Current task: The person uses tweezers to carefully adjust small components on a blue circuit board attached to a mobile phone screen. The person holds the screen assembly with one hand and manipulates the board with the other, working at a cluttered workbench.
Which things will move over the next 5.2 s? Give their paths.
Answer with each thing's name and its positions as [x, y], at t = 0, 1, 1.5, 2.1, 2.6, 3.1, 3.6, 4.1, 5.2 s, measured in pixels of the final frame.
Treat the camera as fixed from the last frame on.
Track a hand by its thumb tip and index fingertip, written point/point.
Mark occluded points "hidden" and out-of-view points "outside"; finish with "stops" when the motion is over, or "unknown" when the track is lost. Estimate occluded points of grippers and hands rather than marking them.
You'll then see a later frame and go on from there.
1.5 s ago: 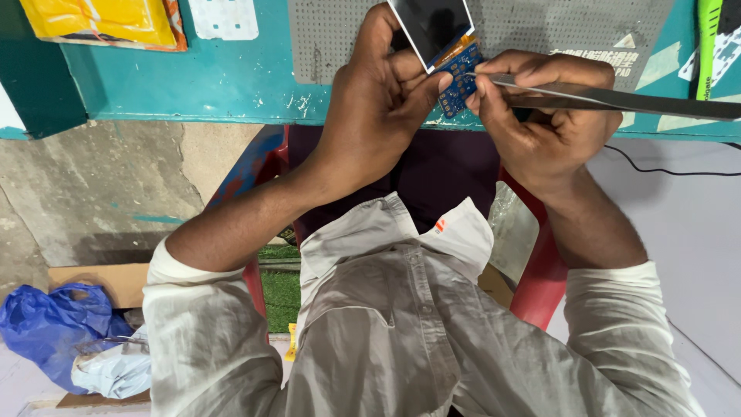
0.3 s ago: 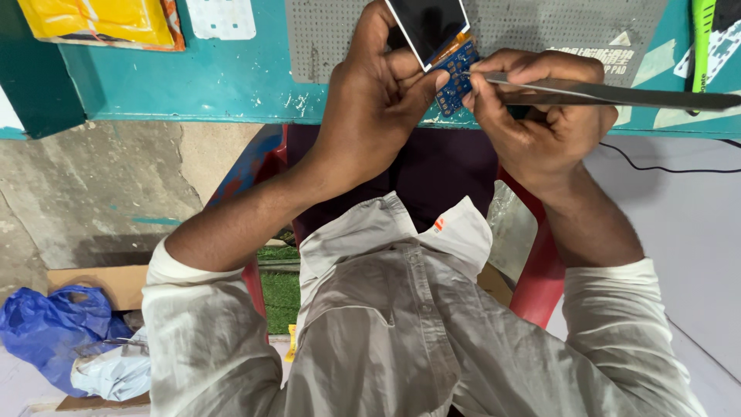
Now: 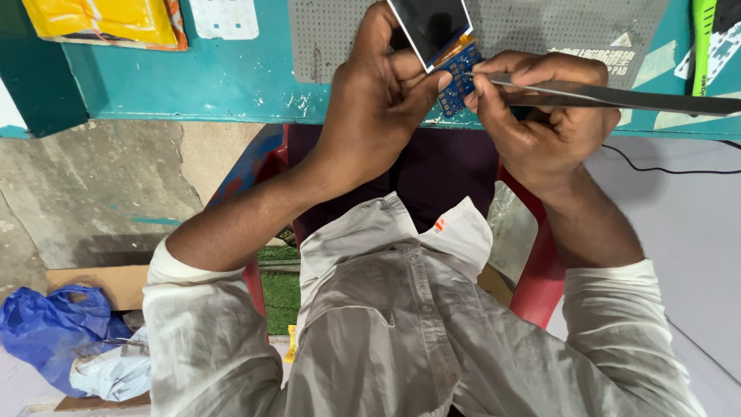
left hand: [443, 75]/[423, 23] [445, 75]/[420, 14] [438, 77]/[418, 16] [446, 73]/[418, 6] [445, 75]/[420, 12] [446, 72]/[426, 19] [445, 72]/[423, 22] [445, 73]/[429, 11] [444, 73]/[422, 21]

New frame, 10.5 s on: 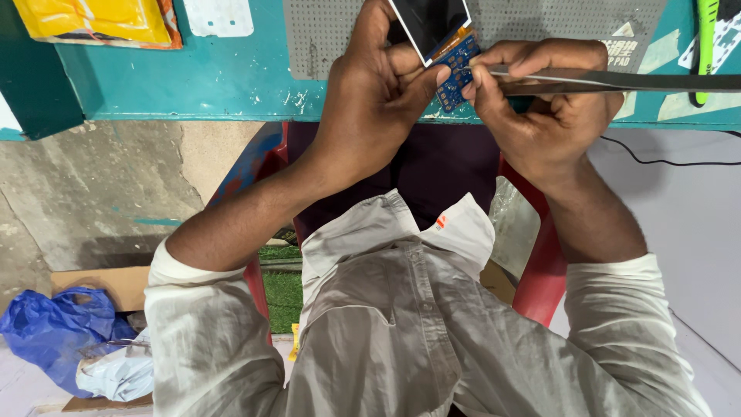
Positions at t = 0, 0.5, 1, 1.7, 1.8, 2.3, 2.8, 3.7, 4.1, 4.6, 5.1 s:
left hand: [443, 69]/[415, 2] [439, 74]/[414, 5] [441, 70]/outside [445, 67]/outside [442, 71]/outside [443, 69]/outside [444, 70]/[415, 6] [442, 68]/outside [440, 70]/outside [441, 69]/outside [444, 65]/outside

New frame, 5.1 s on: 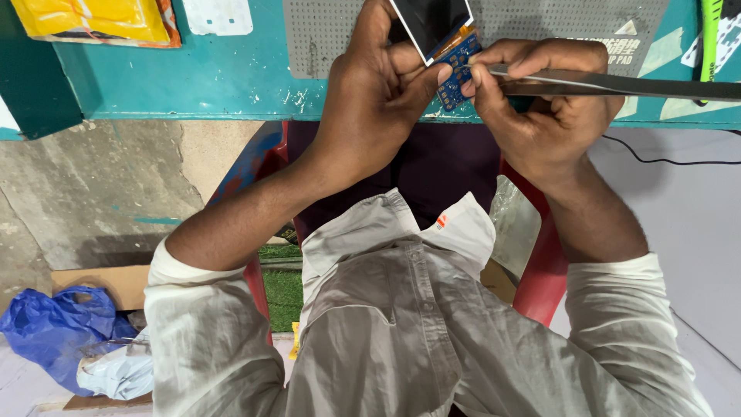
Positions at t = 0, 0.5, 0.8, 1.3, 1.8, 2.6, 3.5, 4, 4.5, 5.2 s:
left hand: [444, 66]/outside [444, 66]/outside [444, 69]/outside [445, 68]/outside [445, 66]/outside [440, 69]/outside [445, 66]/outside [444, 65]/outside [444, 69]/[417, 5] [440, 68]/outside

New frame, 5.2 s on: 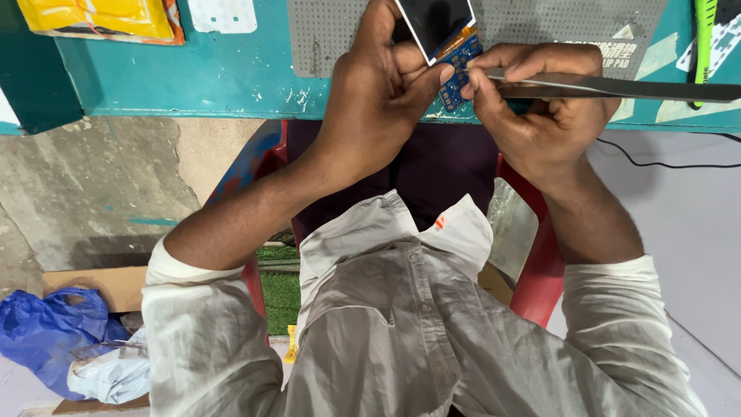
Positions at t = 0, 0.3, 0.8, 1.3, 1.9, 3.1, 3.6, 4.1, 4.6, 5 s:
metal tweezers: [594, 87] [595, 82] [594, 80] [594, 78] [595, 74] [597, 71] [600, 71] [634, 42] [638, 55] [634, 68]
left hand: [443, 70]/outside [445, 69]/[416, 1] [447, 65]/outside [442, 69]/outside [444, 64]/outside [446, 62]/[422, 1] [447, 65]/[426, 6] [444, 64]/[432, 4] [452, 62]/[437, 8] [450, 62]/outside
right hand: [475, 72]/[517, 65] [477, 69]/[517, 66] [477, 69]/[518, 63] [475, 64]/[517, 60] [479, 63]/[515, 58] [482, 64]/[521, 56] [481, 61]/[521, 53] [525, 44]/[582, 41] [530, 50]/[583, 46] [524, 57]/[579, 53]

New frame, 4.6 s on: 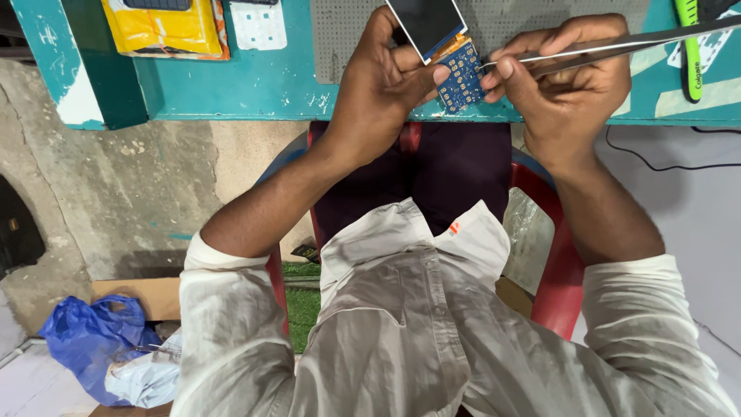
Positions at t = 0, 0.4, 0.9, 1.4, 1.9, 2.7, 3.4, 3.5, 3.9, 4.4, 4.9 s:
metal tweezers: [604, 47] [603, 59] [599, 70] [593, 83] [583, 84] [577, 91] [573, 96] [574, 98] [571, 102] stops
left hand: [442, 67]/[427, 23] [442, 67]/[426, 15] [441, 66]/[428, 17] [441, 63]/[425, 15] [442, 67]/[425, 24] [449, 67]/[421, 7] [449, 67]/outside [450, 65]/[416, 1] [449, 66]/[417, 5] stops
right hand: [510, 52]/[555, 44] [506, 59]/[552, 51] [505, 70]/[547, 41] [494, 74]/[539, 55] [484, 73]/[526, 58] [476, 71]/[516, 58] [473, 74]/[512, 64] [473, 76]/[513, 63] [472, 75]/[511, 65] [472, 77]/[513, 72] [471, 74]/[509, 74]

